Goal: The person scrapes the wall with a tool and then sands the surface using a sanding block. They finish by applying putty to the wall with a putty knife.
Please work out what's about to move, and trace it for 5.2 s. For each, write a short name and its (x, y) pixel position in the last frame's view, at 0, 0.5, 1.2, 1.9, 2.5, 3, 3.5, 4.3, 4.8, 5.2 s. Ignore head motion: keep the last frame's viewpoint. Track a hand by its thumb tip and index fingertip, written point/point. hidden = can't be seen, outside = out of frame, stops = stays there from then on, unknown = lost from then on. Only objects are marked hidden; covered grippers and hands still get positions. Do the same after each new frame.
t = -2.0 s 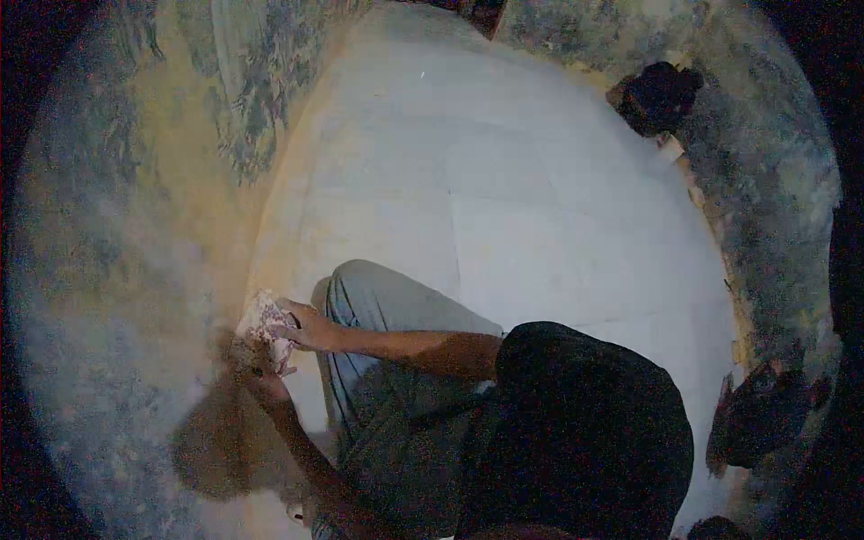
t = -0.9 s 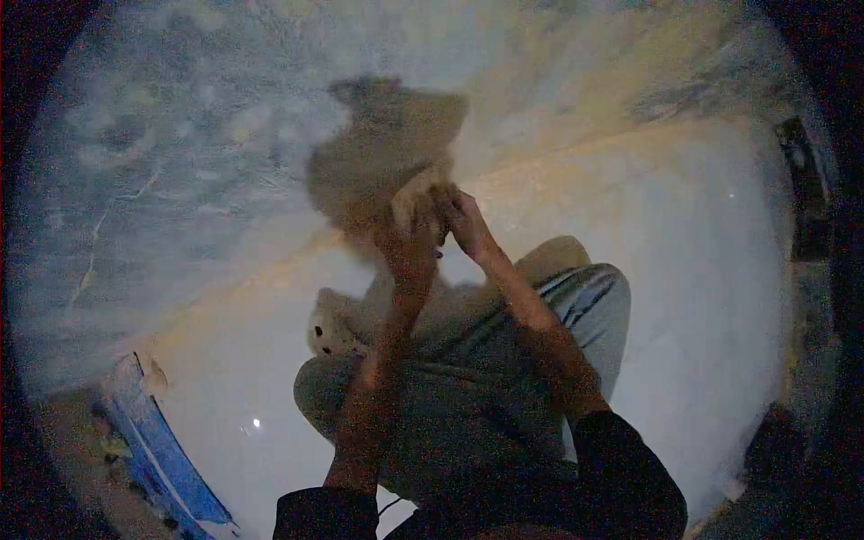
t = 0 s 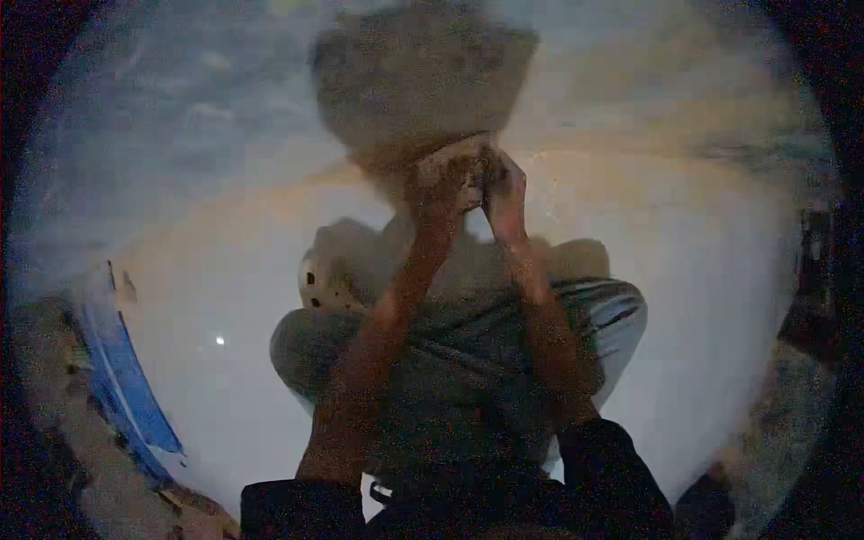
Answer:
flat putty-stained red scraper: (456, 167) (454, 164) (451, 171) (460, 163) (472, 163) (478, 165) (475, 165) (466, 157) (472, 158) (475, 155)
left hand: (459, 184)/(441, 168) (459, 155)/(444, 158) (449, 162)/(435, 163) (465, 169)/(453, 164) (479, 184)/(467, 180) (490, 192)/(477, 171) (485, 181)/(475, 158) (471, 159)/(460, 138) (488, 182)/(475, 166) (499, 183)/(488, 176)
right hand: (492, 149)/(483, 159) (472, 150)/(470, 161) (470, 159)/(466, 170) (483, 153)/(472, 164) (487, 147)/(477, 177) (481, 152)/(473, 170) (485, 146)/(477, 178) (480, 140)/(472, 175) (476, 147)/(469, 157) (469, 147)/(472, 164)

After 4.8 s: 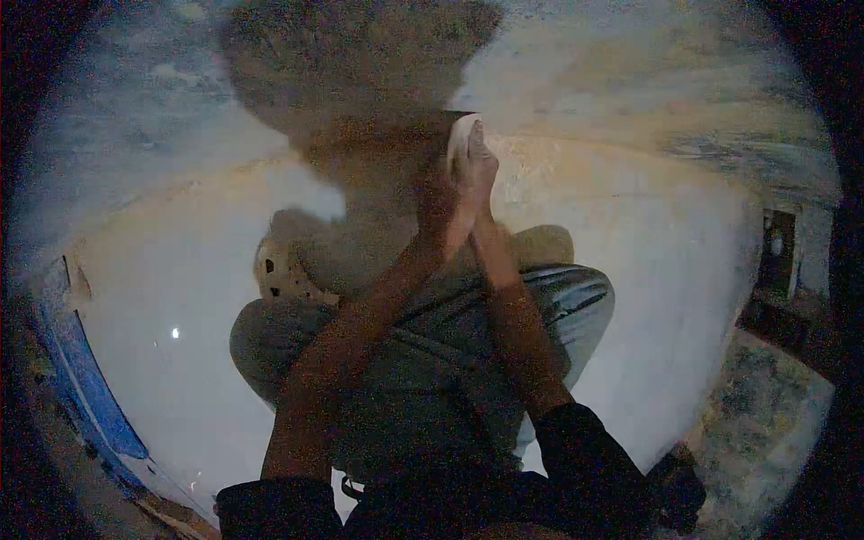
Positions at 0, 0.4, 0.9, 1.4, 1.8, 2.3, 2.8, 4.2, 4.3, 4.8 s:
flat putty-stained red scraper: (460, 138) (461, 135) (405, 93) (155, 127) (72, 208) (59, 277) (96, 181) (547, 131) stops
left hand: (475, 164)/(462, 146) (481, 166)/(470, 157) (410, 112)/(384, 81) (142, 146)/(165, 115) (37, 239)/(51, 219) (42, 302)/(40, 271) (65, 223)/(72, 187) (423, 217)/(426, 183) (423, 218)/(424, 185) (423, 211)/(426, 175)
right hand: (467, 127)/(457, 136) (461, 126)/(459, 144) (431, 113)/(445, 96) (417, 126)/(421, 100) (425, 114)/(425, 88) (399, 129)/(395, 106) (357, 141)/(362, 124) (543, 139)/(535, 117) (546, 140)/(539, 117) (540, 139)/(539, 131)

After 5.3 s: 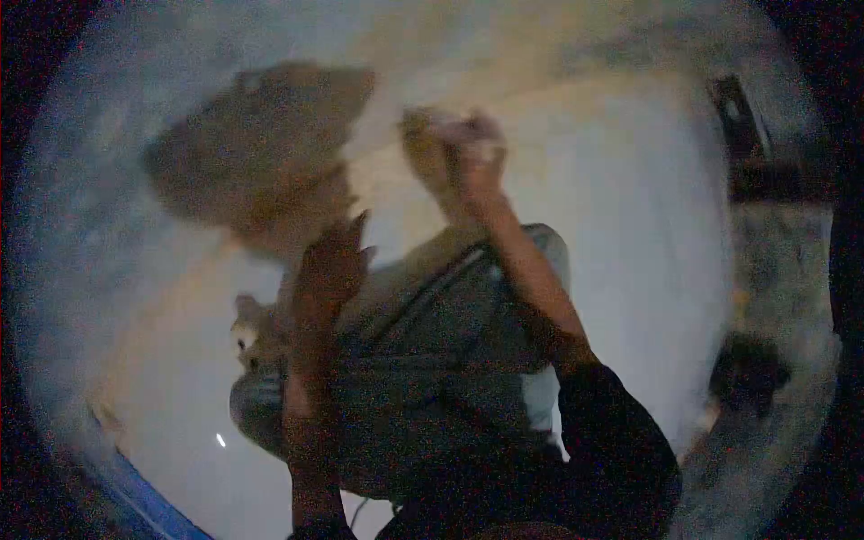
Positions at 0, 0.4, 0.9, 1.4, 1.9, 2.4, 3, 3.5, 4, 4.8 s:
flat putty-stained red scraper: (455, 131) (445, 122) (464, 113) (456, 104) (449, 102) (421, 115) (440, 106) (415, 122) (450, 116) (453, 86)
left hand: (370, 250)/(362, 214) (389, 262)/(376, 228) unknown
right hand: (438, 144)/(451, 124) (415, 131)/(421, 107) (447, 110)/(458, 96) (446, 105)/(441, 93) (424, 118)/(425, 106) (405, 123)/(405, 110) (433, 102)/(418, 101) (404, 129)/(407, 111) (421, 130)/(428, 117) (454, 88)/(439, 72)

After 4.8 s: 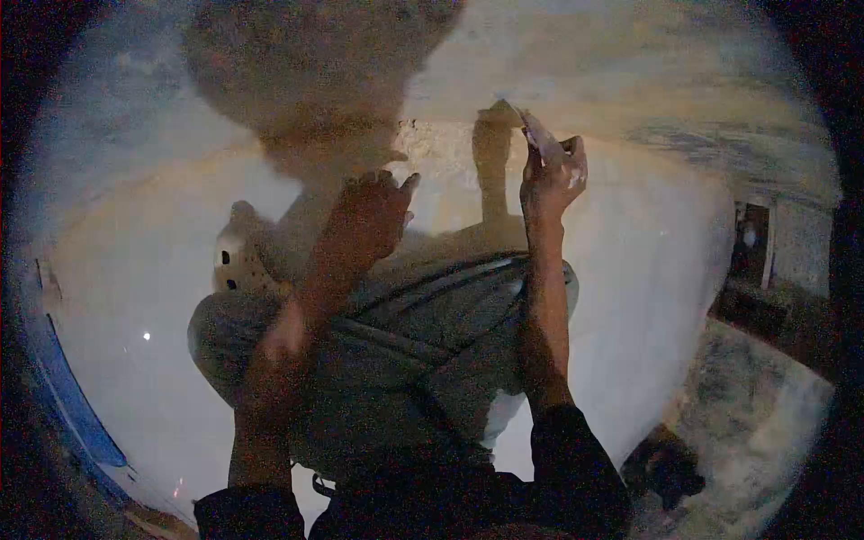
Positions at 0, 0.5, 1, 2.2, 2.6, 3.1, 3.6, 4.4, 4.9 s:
flat putty-stained red scraper: (541, 139) (549, 140) (535, 134) (555, 127) (552, 132) (556, 132) (583, 144) (566, 142) (592, 149)
left hand: (409, 214)/(410, 178) (404, 218)/(407, 182) (385, 219)/(388, 181) (403, 199)/(405, 162) (400, 201)/(402, 162) (396, 205)/(397, 165) (425, 210)/(430, 166) (427, 214)/(428, 172) (427, 217)/(429, 175)
right hand: (540, 139)/(535, 118) (539, 135)/(541, 119) (521, 129)/(524, 120) (541, 124)/(545, 105) (538, 124)/(541, 108) (537, 127)/(552, 112) (566, 137)/(568, 118) (558, 136)/(559, 123) (571, 132)/(579, 115)

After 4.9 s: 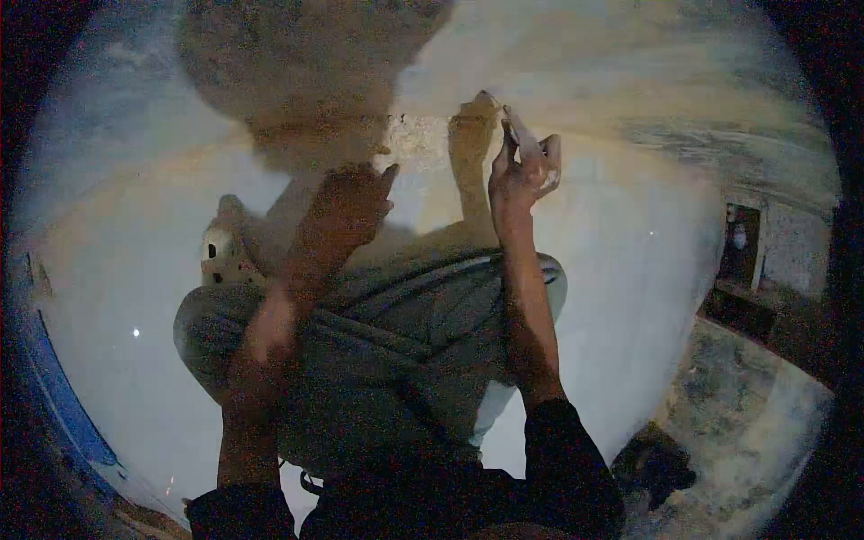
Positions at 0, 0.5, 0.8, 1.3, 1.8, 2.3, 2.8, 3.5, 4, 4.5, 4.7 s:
flat putty-stained red scraper: (527, 140) (506, 142) (506, 144) (513, 145) (547, 144) (514, 138) (485, 204) (416, 102) (369, 57) (347, 62) (323, 69)
left hand: (387, 207)/(388, 171) (376, 213)/(375, 179) (371, 213)/(374, 179) (404, 206)/(410, 170) (406, 207)/(411, 170) (406, 213)/(410, 175) (467, 234)/(510, 198) (356, 94)/(331, 90) (324, 98)/(301, 78) (308, 103)/(312, 78) (299, 83)/(324, 58)
right hand: (508, 127)/(511, 111) (483, 139)/(491, 118) (493, 146)/(495, 132) (499, 137)/(507, 119) (535, 137)/(537, 122) (502, 142)/(512, 119) (515, 197)/(507, 186) (460, 135)/(520, 124) (279, 105)/(305, 55) (313, 104)/(314, 51) (339, 86)/(340, 49)

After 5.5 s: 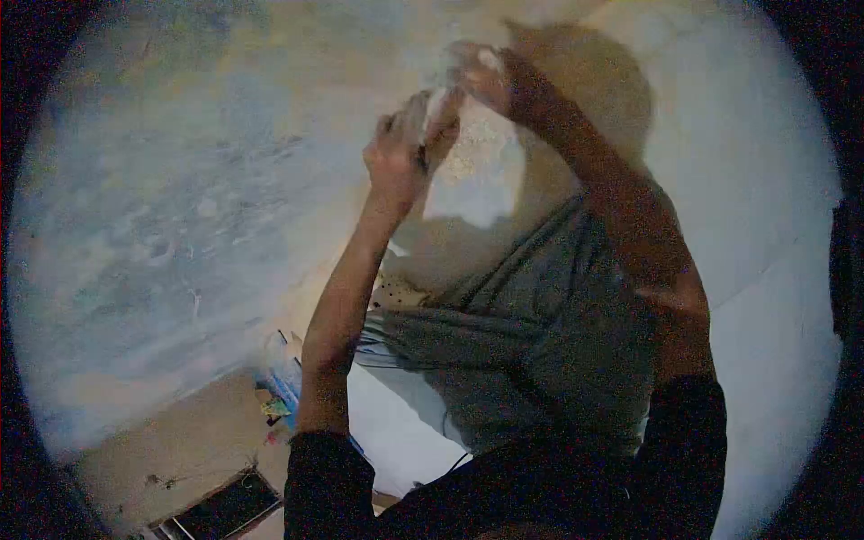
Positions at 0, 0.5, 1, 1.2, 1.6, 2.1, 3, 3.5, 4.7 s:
flat putty-stained red scraper: (432, 115) (440, 116) (440, 116) (440, 115) (437, 94) (435, 94) (439, 117) (440, 109) (426, 92)
left hand: (433, 134)/(426, 98) (443, 150)/(441, 115) (443, 144)/(440, 108) (441, 139)/(435, 104) (443, 121)/(425, 85) (441, 120)/(420, 81) (444, 142)/(434, 111) (449, 124)/(430, 93) (439, 116)/(417, 83)
right hand: (459, 86)/(450, 63) (472, 117)/(454, 99) (476, 112)/(455, 94) (471, 105)/(449, 90) (457, 86)/(445, 67) (463, 78)/(451, 63) (475, 107)/(457, 93) (471, 96)/(457, 78) (461, 85)/(437, 66)

